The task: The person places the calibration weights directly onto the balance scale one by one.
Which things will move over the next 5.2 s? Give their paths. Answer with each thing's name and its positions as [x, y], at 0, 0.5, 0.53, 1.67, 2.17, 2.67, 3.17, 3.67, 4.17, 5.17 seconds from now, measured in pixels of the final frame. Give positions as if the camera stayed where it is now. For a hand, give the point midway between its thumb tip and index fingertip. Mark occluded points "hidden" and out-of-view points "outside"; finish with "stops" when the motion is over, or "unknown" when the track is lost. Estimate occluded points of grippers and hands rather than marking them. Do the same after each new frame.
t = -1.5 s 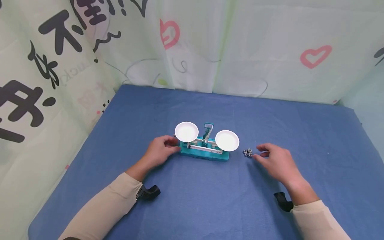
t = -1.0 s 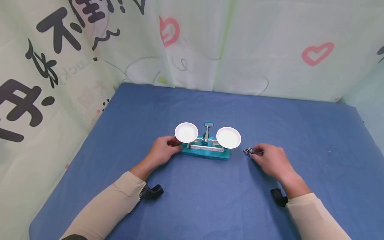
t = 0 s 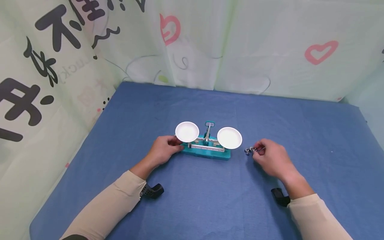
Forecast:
small steel calibration weight: [253, 149] [246, 136] [244, 135] [223, 136] stops
small steel calibration weight: [251, 149] [251, 149] [251, 149] [251, 149] [251, 149] [251, 149] [251, 149] [254, 141] [244, 133] [228, 134]
right hand: [258, 151] [251, 138] [249, 137] [228, 136] [245, 130] [255, 146] [254, 148] [257, 141] [247, 133] [233, 134]

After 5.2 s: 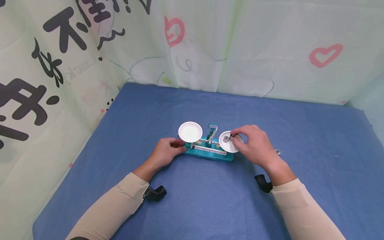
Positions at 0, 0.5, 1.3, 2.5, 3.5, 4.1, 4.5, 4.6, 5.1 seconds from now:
tiny steel calibration weight: [251, 156] [251, 156] [251, 156] [256, 148] [245, 140] [234, 139] stops
right hand: [236, 137] [237, 135] [255, 146] [259, 147] [250, 140] [240, 139] [239, 139] [239, 139] [248, 137]

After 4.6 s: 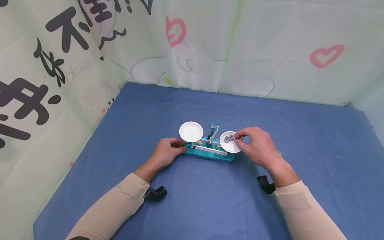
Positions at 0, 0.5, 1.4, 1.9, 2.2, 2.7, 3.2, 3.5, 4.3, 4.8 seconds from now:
small steel calibration weight: [250, 153] [250, 153] [250, 153] [251, 152] [252, 148] [251, 141] [239, 139] [233, 139] [230, 142] [230, 143]
right hand: [239, 139] [248, 137] [254, 151] [253, 151] [255, 148] [255, 141] [243, 140] [239, 141] [235, 144] [238, 143]

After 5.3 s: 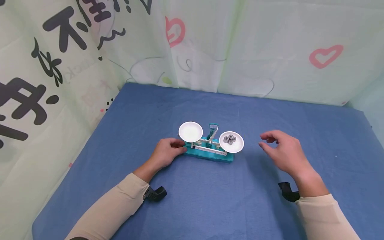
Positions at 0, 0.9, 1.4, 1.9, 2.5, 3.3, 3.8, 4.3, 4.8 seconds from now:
larger steel calibration weight: [278, 152] [277, 152] [273, 152] [263, 141] [240, 134] [207, 126] [192, 127] [191, 128] [191, 131]
right hand: [264, 141] [279, 152] [276, 151] [266, 141] [244, 134] [212, 128] [197, 128] stops

